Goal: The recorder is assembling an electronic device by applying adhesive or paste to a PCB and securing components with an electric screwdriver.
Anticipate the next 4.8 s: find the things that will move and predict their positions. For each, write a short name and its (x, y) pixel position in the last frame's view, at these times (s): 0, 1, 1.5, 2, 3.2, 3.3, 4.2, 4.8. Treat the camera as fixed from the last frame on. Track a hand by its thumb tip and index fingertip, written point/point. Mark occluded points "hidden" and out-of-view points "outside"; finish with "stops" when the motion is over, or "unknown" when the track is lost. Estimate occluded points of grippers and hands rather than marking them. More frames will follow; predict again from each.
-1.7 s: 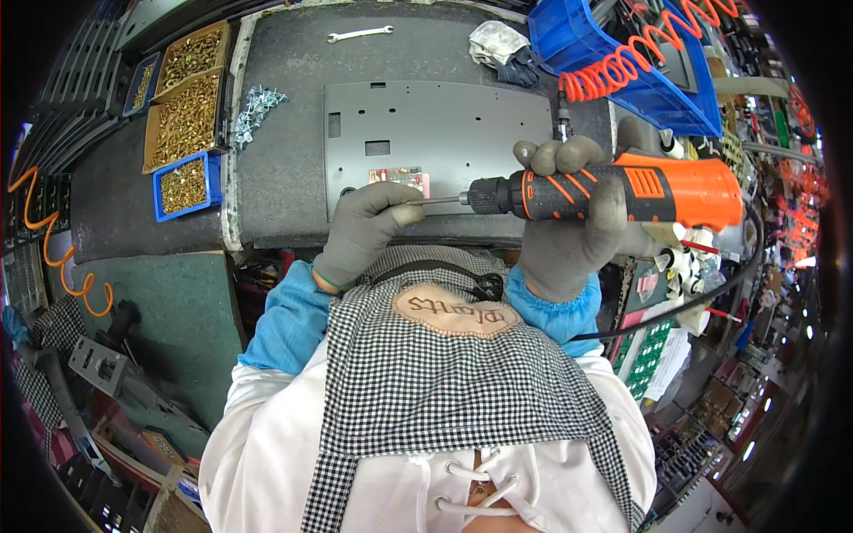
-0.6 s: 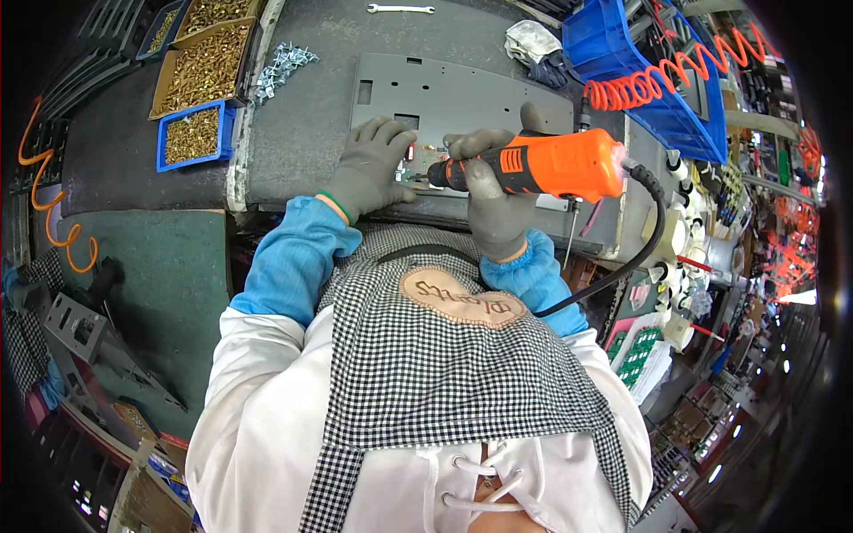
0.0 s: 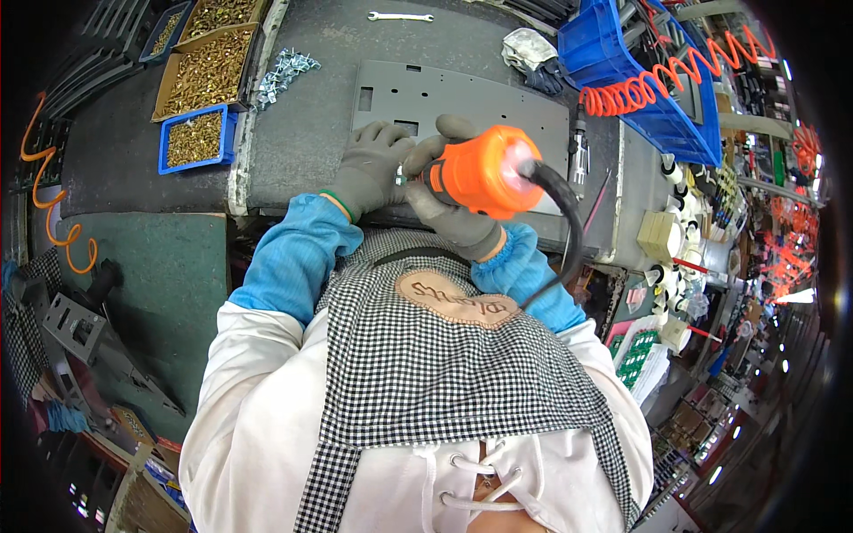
orange electric screwdriver: (477, 173) (632, 217) (645, 205) (638, 199) (547, 162) (543, 163) (499, 128) (497, 143)
left hand: (406, 185)/(411, 144) (317, 60)/(320, 55) (453, 177)/(460, 139) (460, 179)/(478, 143) (416, 174)/(426, 154) (418, 175)/(428, 157) stops
right hand: (410, 188)/(434, 120) (626, 213)/(647, 169) (654, 208)/(660, 150) (636, 182)/(648, 157) (499, 155)/(548, 112) (481, 159)/(534, 109) (433, 156)/(473, 91) (431, 165)/(449, 120)

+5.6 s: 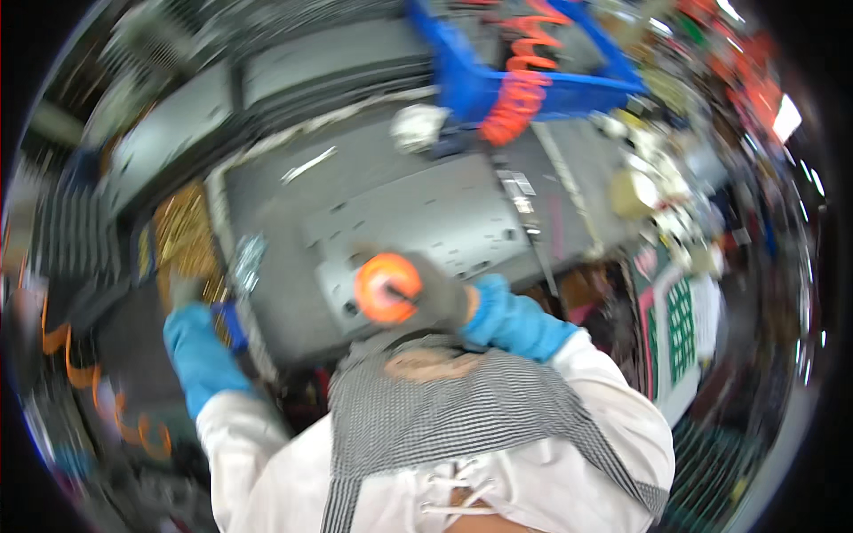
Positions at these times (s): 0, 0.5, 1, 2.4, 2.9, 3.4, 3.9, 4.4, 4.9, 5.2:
orange electric screwdriver: (386, 286) (446, 265) (659, 269) (694, 319) (685, 332) (686, 292) (633, 251) (598, 229) (562, 214) (563, 199)
white roller with metal bracket: hidden (625, 137) (625, 137) (625, 137) (611, 143) (513, 242) (487, 259) (482, 251) stops
left hand: (213, 262)/(194, 250) (194, 261)/(192, 255) (440, 228)/(453, 224) (619, 151)/(615, 142) (609, 141)/(615, 140) (488, 247)/(519, 218) (462, 275)/(459, 236) (487, 276)/(465, 242) (476, 278)/(455, 243) (465, 274)/(453, 248)
right hand: (383, 311)/(366, 254) (412, 315)/(401, 251) (664, 283)/(684, 217) (705, 320)/(704, 312) (695, 332)/(694, 327) (701, 296)/(701, 275) (616, 243)/(636, 217) (574, 229)/(591, 199) (529, 232)/(550, 180) (525, 224)/(535, 206)

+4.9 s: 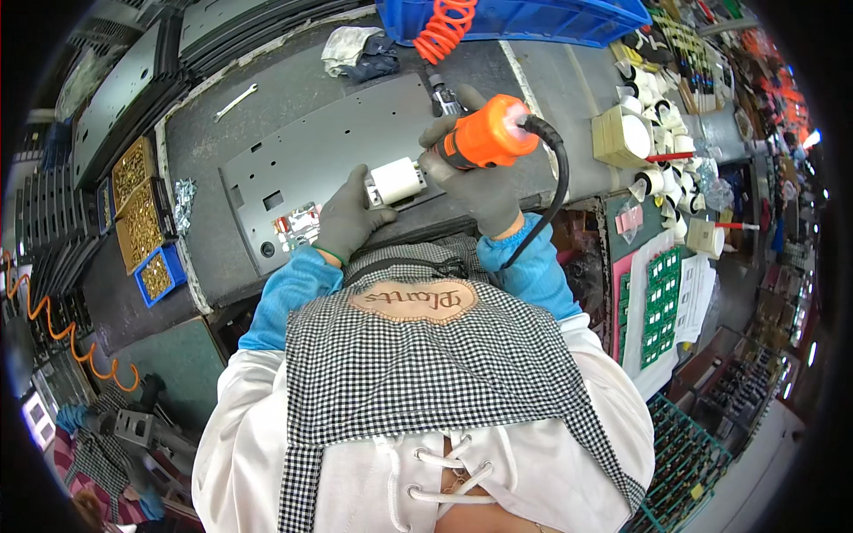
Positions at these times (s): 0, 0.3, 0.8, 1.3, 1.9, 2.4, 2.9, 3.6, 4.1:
orange electric screwdriver: (477, 139) (469, 119) (478, 119) (456, 107) (472, 142) (466, 150) (416, 164) (445, 153) (482, 150)
left hand: (393, 211)/(371, 172) (383, 206)/(371, 177) (384, 208)/(372, 180) (379, 205)/(368, 178) (339, 190)/(358, 190) (342, 194)/(362, 194) (344, 210)/(359, 202) (354, 194)/(372, 205) (355, 190)/(377, 200)
right hand: (429, 161)/(461, 95) (413, 152)/(428, 128) (419, 149)/(443, 90) (415, 149)/(430, 90) (427, 157)/(462, 77) (416, 160)/(459, 93) (358, 195)/(377, 122) (370, 184)/(394, 92) (444, 154)/(484, 102)

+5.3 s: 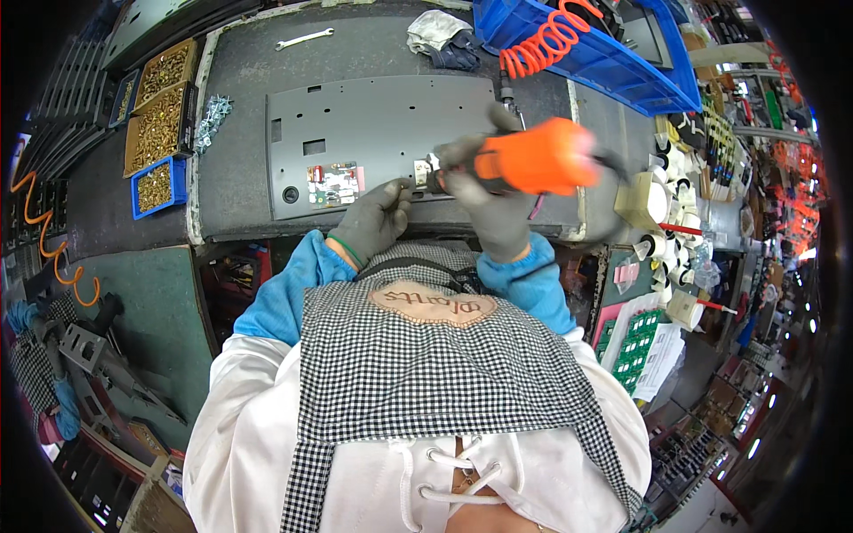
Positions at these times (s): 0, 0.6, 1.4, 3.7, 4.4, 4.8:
orange electric screwdriver: (520, 160) (567, 189) (578, 192) (582, 185) stops
gray metal housing with black knob: (101, 362) (101, 362) (101, 362) (101, 362) (81, 321) (153, 173)
silver pneumatic screwdriver: (509, 104) (509, 104) (509, 104) (509, 104) (509, 104) (516, 123)
left hand: (390, 179)/(407, 183) (411, 177)/(423, 191) (413, 190)/(428, 195) (106, 310)/(94, 332) (98, 341)/(91, 340) (87, 265)/(86, 208)
right hand: (450, 178)/(493, 111) (549, 184)/(581, 143) (549, 178)/(592, 155) (594, 157)/(586, 141) (573, 118)/(575, 96) (495, 143)/(508, 124)

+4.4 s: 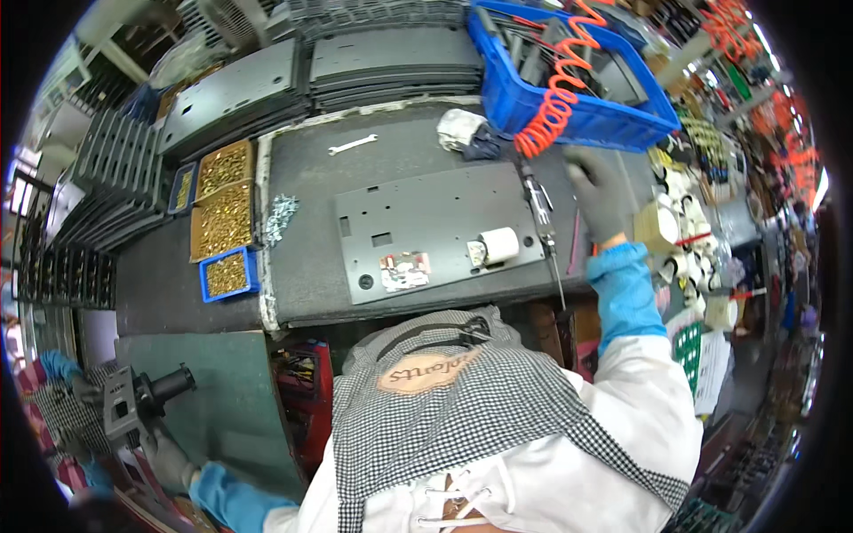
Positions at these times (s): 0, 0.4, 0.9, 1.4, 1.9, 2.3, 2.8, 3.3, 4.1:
gray metal housing with black knob: (133, 410) (290, 252) (525, 206) (496, 193) (474, 199) (452, 206) (477, 202) (488, 210) (483, 202)
silver pneumatic screwdriver: (538, 207) (529, 190) (548, 216) (589, 213) stops
left hand: (154, 431)/(144, 430) (209, 324)/(199, 275) (514, 144)/(501, 131) (525, 136)/(518, 144) (510, 151)/(504, 143) (319, 209)/(315, 211) (406, 229)/(402, 229) (392, 258)/(383, 254) (304, 274)/(293, 276)
right hand: (571, 172)/(568, 155) (518, 213)/(524, 194) (534, 241)/(556, 223) (559, 249)/(564, 244) (533, 247)/(510, 242) (539, 235)/(519, 235) (561, 235)/(554, 231) (561, 237)/(545, 225) (530, 248)/(513, 242)

